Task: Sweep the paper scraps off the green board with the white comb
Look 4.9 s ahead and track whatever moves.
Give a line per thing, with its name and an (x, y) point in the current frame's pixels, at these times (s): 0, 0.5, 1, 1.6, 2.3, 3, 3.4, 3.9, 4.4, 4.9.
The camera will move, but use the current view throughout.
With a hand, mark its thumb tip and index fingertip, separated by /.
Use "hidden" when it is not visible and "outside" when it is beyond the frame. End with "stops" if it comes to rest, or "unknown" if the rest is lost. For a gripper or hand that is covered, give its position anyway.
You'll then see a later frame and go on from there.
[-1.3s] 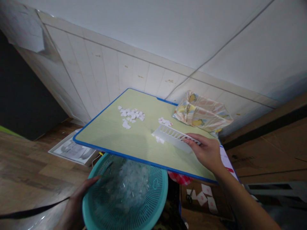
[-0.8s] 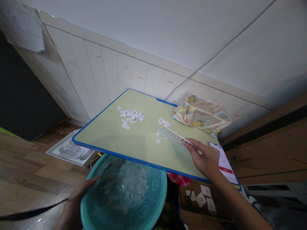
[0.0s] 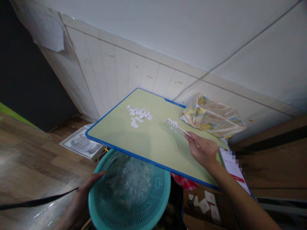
white slotted plastic comb: (182, 131) (171, 139) (166, 136) (172, 130) (170, 142) (168, 147) (170, 138) (155, 121) (169, 128) (164, 125)
teal plastic colander: (130, 188) (132, 190) (136, 190) (137, 186) (140, 184) (141, 184) (140, 185) (139, 188) stops
left hand: (109, 175)/(112, 172) (110, 174)/(113, 172) (113, 173)/(116, 174) (116, 173)/(117, 168) (113, 170)/(116, 173) (112, 170)/(116, 174) (112, 171)/(115, 173) (114, 171)/(114, 173) stops
right hand: (188, 138)/(185, 134) (180, 146)/(175, 143) (176, 139)/(173, 136) (181, 126)/(179, 122) (178, 136)/(176, 131) (176, 141)/(173, 135) (180, 133)/(178, 128) (161, 118)/(161, 114) (176, 120)/(175, 117) (171, 118)/(169, 114)

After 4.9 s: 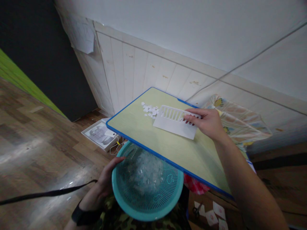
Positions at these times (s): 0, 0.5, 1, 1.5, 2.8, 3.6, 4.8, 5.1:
white slotted plastic comb: (177, 122) (185, 134) (169, 141) (168, 145) (200, 131) (207, 129) (166, 112) (174, 114)
left hand: (127, 161)/(127, 163) (126, 160)/(129, 162) (127, 160)/(129, 161) (126, 160)/(128, 161) (127, 161)/(132, 157) (126, 161)/(130, 158) (123, 159)/(127, 158) (123, 159)/(124, 160)
right hand: (185, 115)/(183, 112) (195, 131)/(194, 126) (186, 152)/(181, 141) (183, 156)/(177, 148) (210, 131)/(209, 126) (217, 129)/(217, 125) (179, 117)/(175, 114) (184, 117)/(181, 114)

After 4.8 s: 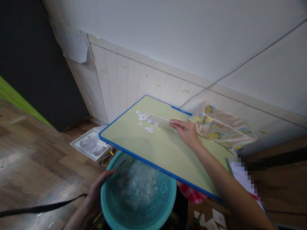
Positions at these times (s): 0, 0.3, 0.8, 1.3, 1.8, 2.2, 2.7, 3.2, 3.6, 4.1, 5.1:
white slotted plastic comb: (161, 121) (169, 122) (172, 127) (174, 131) (175, 131) (175, 132) (174, 138) (165, 156) (167, 133) (174, 136) (176, 133)
left hand: (117, 172)/(121, 172) (117, 172)/(119, 173) (118, 173)/(118, 174) (118, 173)/(118, 174) (118, 173)/(118, 175) (118, 173)/(119, 174) (118, 172)/(120, 171) (116, 172)/(119, 174) (115, 173)/(116, 172) (115, 173)/(115, 174) (116, 173)/(117, 174)
right hand: (173, 125)/(170, 123) (178, 126)/(176, 123) (183, 130)/(180, 127) (186, 133)/(183, 129) (185, 132)/(182, 129) (185, 134)/(182, 130) (187, 141)/(184, 136) (179, 159)/(175, 158) (178, 138)/(174, 134) (186, 140)/(182, 137) (187, 136)/(184, 132)

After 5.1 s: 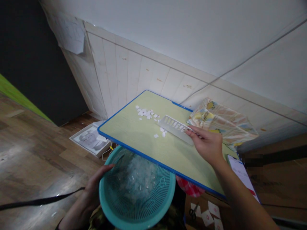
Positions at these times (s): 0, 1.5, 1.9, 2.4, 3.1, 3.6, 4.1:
white slotted plastic comb: (177, 129) (167, 116) (166, 118) (168, 119) stops
left hand: (116, 168)/(117, 169) (115, 167)/(116, 169) (114, 167)/(120, 163) (114, 167)/(120, 162) (114, 167)/(115, 168) stops
right hand: (188, 131)/(185, 128) (175, 116)/(172, 114) (175, 117)/(172, 115) (176, 117)/(173, 116) (176, 111)/(175, 109) stops

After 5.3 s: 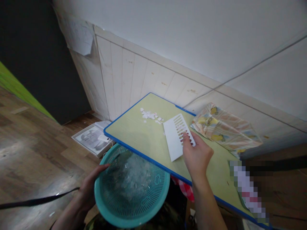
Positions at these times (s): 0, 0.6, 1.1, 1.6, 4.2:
white slotted plastic comb: (177, 136) (168, 130) (162, 129) (158, 143) outside
lemon-print fabric basket: (225, 130) (225, 130) (225, 130) (225, 130) (218, 140)
left hand: (113, 167)/(113, 168) (108, 166)/(109, 167) (108, 166)/(109, 167) (109, 166)/(114, 162) (179, 104)/(181, 103)
right hand: (186, 135)/(185, 130) (176, 125)/(174, 125) (170, 124)/(168, 123) (167, 137)/(165, 136) (292, 185)/(282, 186)

